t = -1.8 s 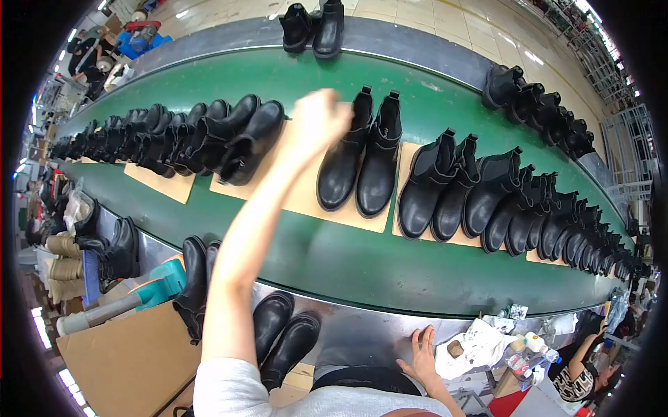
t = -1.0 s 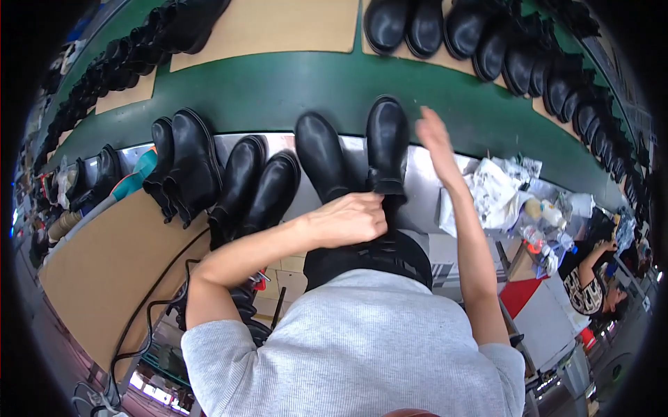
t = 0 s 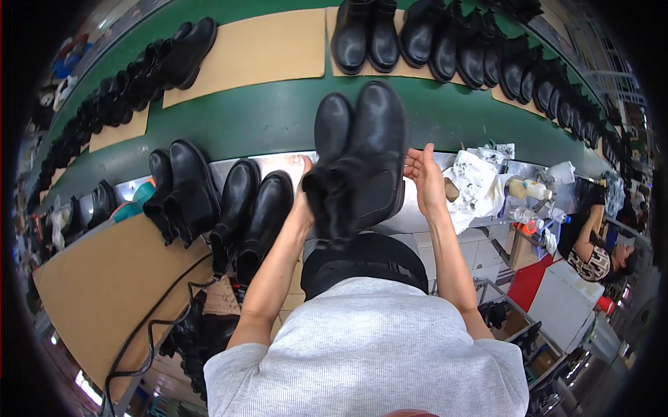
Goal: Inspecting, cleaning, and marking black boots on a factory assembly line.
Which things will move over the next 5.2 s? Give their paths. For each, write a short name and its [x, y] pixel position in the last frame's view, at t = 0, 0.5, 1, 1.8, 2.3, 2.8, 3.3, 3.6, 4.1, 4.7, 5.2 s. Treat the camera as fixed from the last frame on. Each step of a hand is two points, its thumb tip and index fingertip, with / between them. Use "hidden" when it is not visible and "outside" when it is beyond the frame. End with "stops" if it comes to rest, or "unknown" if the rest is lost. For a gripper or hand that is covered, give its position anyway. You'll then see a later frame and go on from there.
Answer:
black ankle boot: [331, 151] [331, 152] [331, 174] [358, 151] [340, 118] [338, 184] [364, 138] [373, 133] [347, 179] [335, 228] [360, 234]
black ankle boot: [374, 156] [382, 147] [414, 161] [424, 153] [388, 114] [399, 167] [405, 176] stops
large stained white cloth: [472, 188] [472, 188] [472, 188] [472, 188] [472, 188] [472, 188] [460, 189] [487, 191] [492, 247] [484, 226] [476, 246]
left hand: [307, 156]/[339, 160] [313, 159]/[335, 151] [346, 187]/[357, 177] [332, 147]/[339, 129] [314, 133]/[336, 138] [318, 196]/[335, 194] [332, 144]/[351, 144] [343, 134]/[360, 133] [311, 177]/[333, 182] [303, 217]/[291, 206] [345, 208]/[329, 203]
right hand: [428, 146]/[399, 151] [416, 144]/[401, 137] [426, 123]/[394, 131] [439, 138]/[413, 132] [421, 118]/[395, 123] [417, 169]/[404, 171] [473, 183]/[480, 184] [490, 186]/[498, 182] [523, 234]/[519, 232] [496, 233]/[512, 222] [474, 245]/[473, 212]

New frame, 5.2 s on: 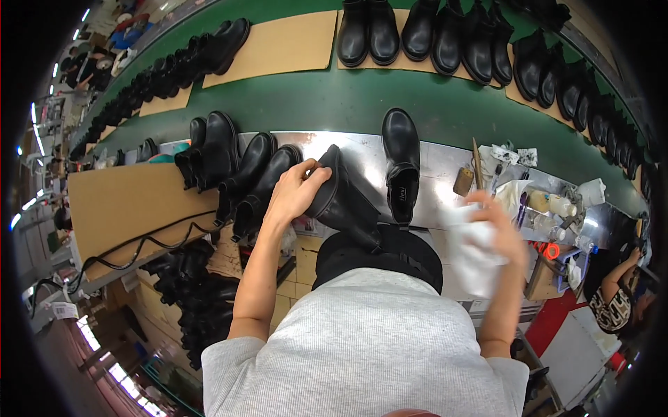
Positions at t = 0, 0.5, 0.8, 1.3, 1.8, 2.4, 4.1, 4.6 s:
black ankle boot: [340, 202] [332, 186] [331, 186] [331, 187] [331, 189] [337, 199] [349, 192] [331, 185]
large stained white cloth: [472, 245] [378, 234] [377, 235] [376, 237] [376, 230] [457, 204] stops
small white rag: [511, 196] [511, 196] [511, 196] [511, 196] [511, 196] [509, 200] [545, 196] [378, 210]
left hand: [326, 172]/[320, 172] [336, 172]/[327, 171] [335, 170]/[326, 169] [334, 173]/[325, 171] [335, 172]/[325, 170] [322, 169]/[313, 170] [337, 163]/[328, 163] [332, 166]/[324, 164]
right hand: [466, 239]/[466, 200] [348, 206]/[356, 200] [348, 203]/[352, 200] [345, 210]/[351, 205] [350, 195]/[348, 200] [511, 204]/[530, 208] [557, 177]/[546, 168] [347, 199]/[346, 180]

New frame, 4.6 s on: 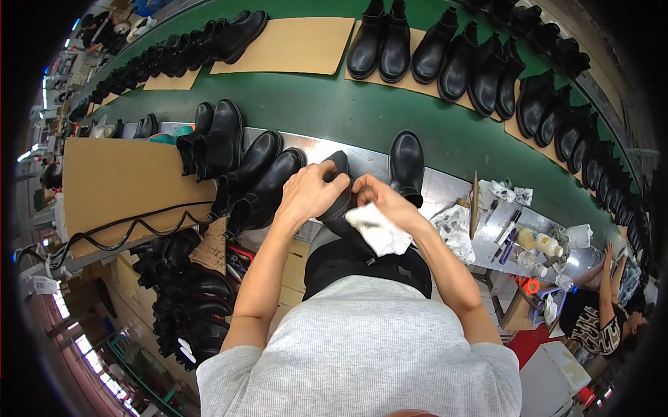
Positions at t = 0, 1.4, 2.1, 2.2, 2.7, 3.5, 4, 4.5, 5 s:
black ankle boot: [337, 198] [340, 179] [331, 173] [326, 174] [337, 175] [343, 167] [342, 155] [355, 160] [368, 165]
black ankle boot: [407, 169] [407, 169] [407, 188] [407, 187] [444, 184] [378, 177] [378, 174] [346, 171] [311, 170]
large stained white cloth: [453, 231] [444, 235] [489, 230] stops
small white rag: [379, 229] [508, 226] stops
left hand: [342, 180]/[332, 175] [313, 193]/[320, 195] [340, 140]/[325, 121] [334, 135]/[324, 120] [331, 131]/[360, 134] [351, 150]/[328, 120] [350, 205]/[347, 186] unknown
right hand: [351, 214]/[352, 195] [444, 240]/[444, 222] [393, 162]/[433, 150] [403, 162]/[430, 154] [450, 145]/[419, 134] [379, 152]/[404, 146] [514, 228]/[516, 228] [544, 263]/[547, 262] [533, 262]/[537, 258]

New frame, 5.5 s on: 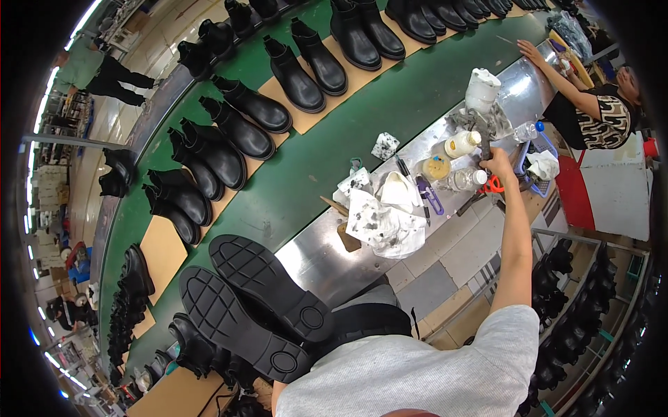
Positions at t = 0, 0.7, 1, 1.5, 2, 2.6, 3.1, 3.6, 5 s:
black ankle boot: [271, 284] [292, 277] hidden hidden hidden hidden hidden [146, 250] [147, 268]
black ankle boot: [238, 323] [259, 314] hidden hidden hidden hidden hidden [159, 242] [153, 254]
spray gun with white cup: [483, 109] [488, 108] [518, 113] [277, 277] [254, 267] [269, 275] [225, 253] [339, 233] [506, 89]
left hand: [260, 259]/[267, 249] [234, 295]/[239, 284] unknown
right hand: [482, 164]/[486, 156] [487, 136]/[487, 126] [513, 143]/[514, 137] [352, 298]/[343, 267] [324, 286]/[319, 257] [336, 293]/[330, 266] [312, 268]/[307, 251] [397, 250]/[406, 241] [503, 120]/[508, 119]

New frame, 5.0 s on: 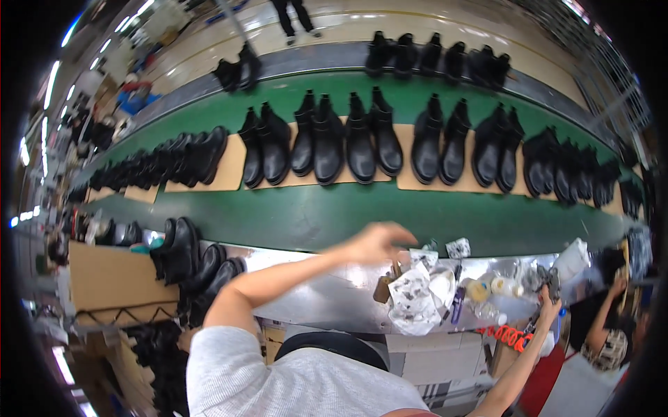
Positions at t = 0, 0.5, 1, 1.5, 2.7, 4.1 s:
black ankle boot: [252, 151] [247, 156] [281, 207] [322, 280] [288, 261] [297, 294]
black ankle boot: [274, 146] [269, 155] [269, 253] [288, 285] [262, 252] [256, 270]
spray gun with white cup: [564, 269] [543, 257] stops
left hand: [404, 260]/[409, 242] [255, 132]/[247, 130] [270, 244]/[274, 239] [259, 278]/[283, 287] [246, 256]/[266, 248] [304, 289]/[296, 256]
right hand: [544, 287]/[547, 289] [540, 295]/[545, 300] [416, 235]/[415, 224] [317, 274]/[341, 268] [306, 259]/[310, 254] [385, 285]/[397, 280]

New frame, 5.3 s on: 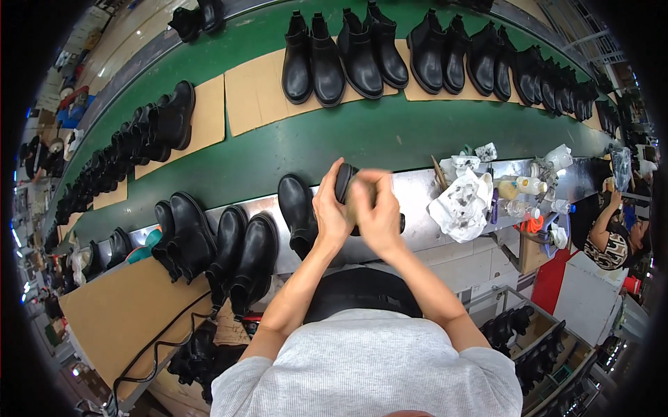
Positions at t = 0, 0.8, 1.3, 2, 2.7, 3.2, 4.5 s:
black ankle boot: [350, 190] [348, 191] [353, 192] [347, 218] [356, 220] [359, 218] [359, 209]
large stained white cloth: [459, 206] [459, 206] [459, 206] [459, 206] [476, 213] [483, 246] [391, 238]
brown rubber cleaning block: [359, 200] [358, 180] [365, 170] [400, 204] [400, 204] [400, 204] hidden
left hand: [358, 190]/[340, 161] [358, 189]/[337, 160] [360, 190]/[340, 160] [335, 197]/[320, 175] [342, 201]/[327, 180] [344, 193]/[331, 172] [372, 215]/[359, 180]
right hand: [364, 175]/[373, 166] [362, 166]/[369, 160] [373, 156]/[377, 153] [419, 204]/[433, 189] [466, 187]/[478, 182] [511, 242]/[510, 242] [376, 214]/[368, 189]

